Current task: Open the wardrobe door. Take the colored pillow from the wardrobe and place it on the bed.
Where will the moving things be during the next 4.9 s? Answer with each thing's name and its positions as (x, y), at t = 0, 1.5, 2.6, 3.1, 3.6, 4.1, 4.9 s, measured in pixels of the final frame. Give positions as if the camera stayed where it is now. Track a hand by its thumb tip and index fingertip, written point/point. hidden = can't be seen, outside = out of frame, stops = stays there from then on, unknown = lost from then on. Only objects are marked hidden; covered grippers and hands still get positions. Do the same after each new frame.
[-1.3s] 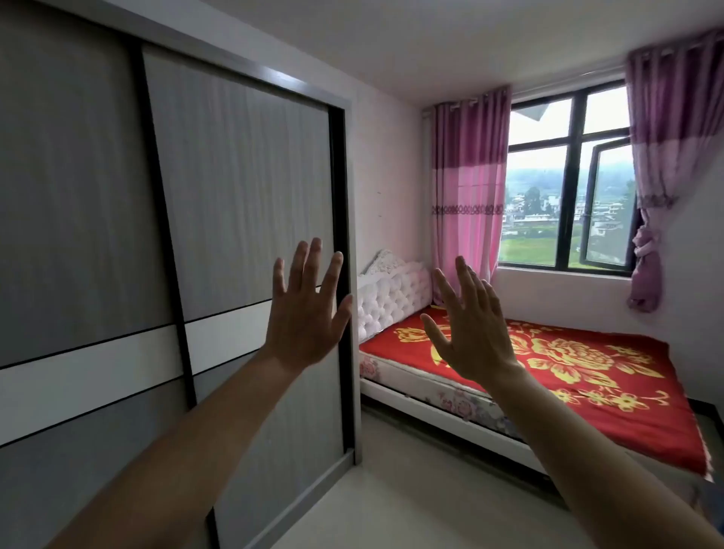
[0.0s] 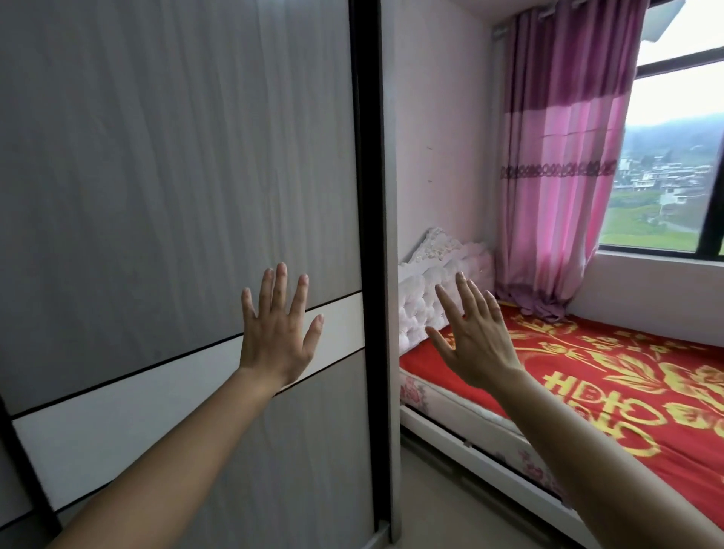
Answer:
gray sliding wardrobe door with white stripe: (215, 379) (239, 387) (137, 438) (15, 492) outside outside outside
left hand: (318, 315)/(300, 277) (315, 305)/(308, 279) (248, 345)/(221, 316) (165, 371)/(125, 345) (119, 423)/(73, 392) (175, 386)/(157, 373) (290, 389)/(282, 377)
right hand: (430, 328)/(442, 286) (361, 287)/(365, 282) (296, 315)/(306, 298) (234, 341)/(247, 318) (194, 390)/(180, 349) (212, 390)/(199, 375) (324, 380)/(322, 365)

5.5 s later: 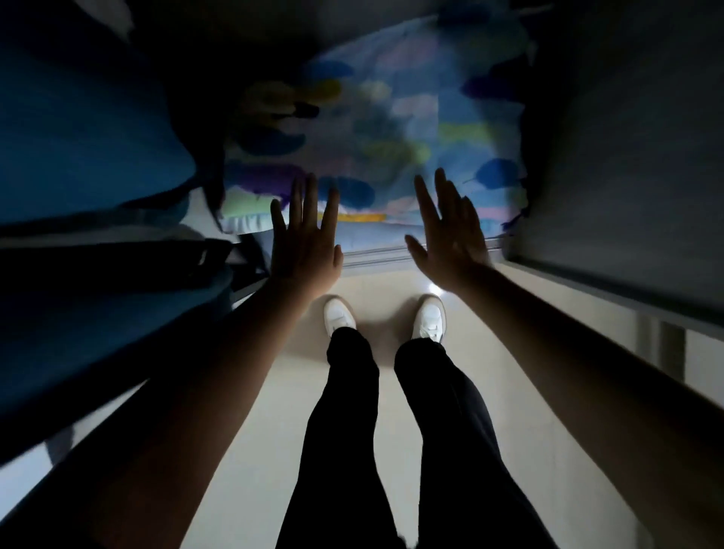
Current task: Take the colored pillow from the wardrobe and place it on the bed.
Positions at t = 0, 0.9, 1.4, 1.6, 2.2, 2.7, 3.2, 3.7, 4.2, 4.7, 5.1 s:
multicolored patterned pillow: (379, 136) (378, 112) (440, 172) (444, 269) (571, 542) outside outside outside outside outside outside
left hand: (337, 247)/(331, 189) (314, 140)/(319, 107) (364, 181)/(389, 135) (350, 284)/(380, 258) outside unknown
right hand: (410, 235)/(424, 178) (420, 143)/(410, 106) (517, 229)/(518, 168) (495, 340)/(506, 293) outside outside unknown

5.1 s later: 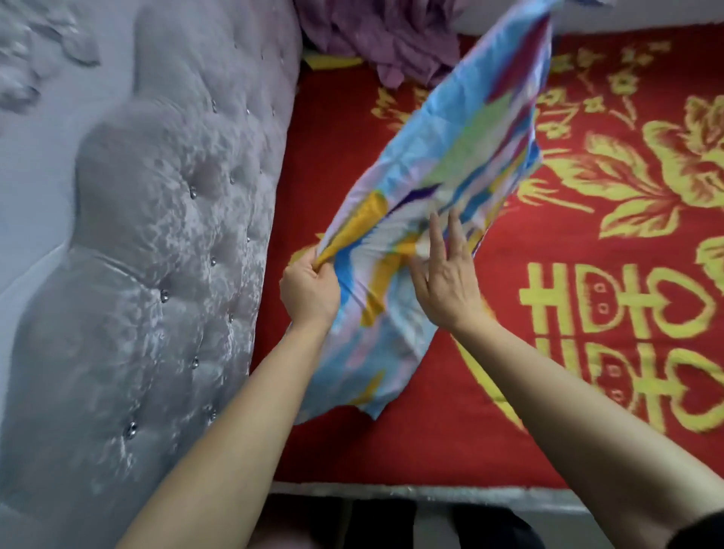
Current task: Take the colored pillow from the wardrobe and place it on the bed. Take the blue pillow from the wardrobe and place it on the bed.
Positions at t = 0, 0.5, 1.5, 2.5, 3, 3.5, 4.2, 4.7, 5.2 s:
multicolored patterned pillow: (402, 238) (353, 272) (347, 262) (369, 273) stops
left hand: (324, 263)/(331, 260) (313, 315)/(270, 301) (311, 320)/(293, 303) (350, 348)/(323, 323) unknown
right hand: (413, 258)/(437, 218) (369, 332)/(385, 310) (375, 320)/(389, 296) (423, 338)/(432, 289) unknown

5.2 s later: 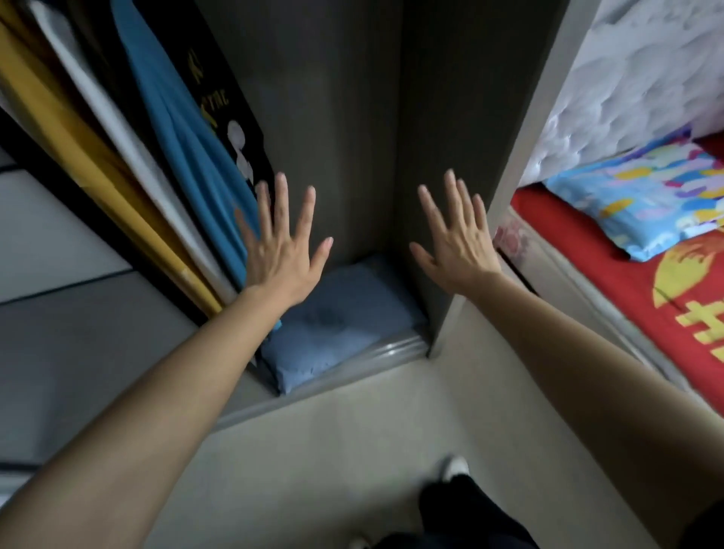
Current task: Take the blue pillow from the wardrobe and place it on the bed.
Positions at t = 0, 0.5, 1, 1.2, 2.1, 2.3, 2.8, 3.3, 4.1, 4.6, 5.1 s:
plain blue pillow: (339, 319) (339, 319) (339, 319) (339, 319) (338, 320) (343, 324) (355, 348) (383, 354) (625, 389) (668, 358) (689, 262)
left hand: (330, 236)/(305, 186) (342, 261)/(324, 235) (337, 310)/(323, 293) (339, 329)/(328, 311) (335, 346)/(334, 328) (335, 353)/(328, 323) (323, 328)/(330, 320) (335, 316)/(350, 308) (660, 333)/(705, 329) outside outside
right hand: (415, 243)/(427, 187) (393, 262)/(395, 226) (375, 304)/(372, 277) (370, 323)/(366, 297) (372, 327)/(359, 319) (369, 326)/(356, 317) (376, 321)/(363, 312) (409, 331)/(397, 312) outside outside outside

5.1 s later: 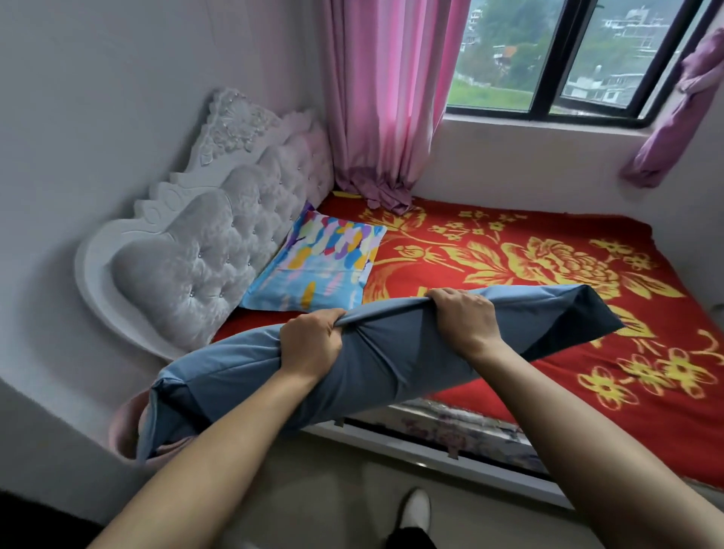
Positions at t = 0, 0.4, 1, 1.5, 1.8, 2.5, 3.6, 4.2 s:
plain blue pillow: (379, 357) (360, 295) (359, 222) (328, 225) (324, 232) (326, 245) (317, 244) (319, 241)
left hand: (336, 326)/(345, 311) (331, 256)/(337, 245) (338, 209)/(342, 205) (306, 222)/(306, 222) (303, 226)/(301, 227) (295, 241)/(292, 241) (270, 250)/(265, 260) (293, 263)/(284, 256)
right hand: (438, 302)/(428, 296) (401, 245)/(396, 248) (388, 193)/(382, 191) (343, 210)/(341, 204) (331, 239)/(341, 232) (345, 259)/(355, 266) (343, 256)/(359, 262) (326, 270)/(343, 265)

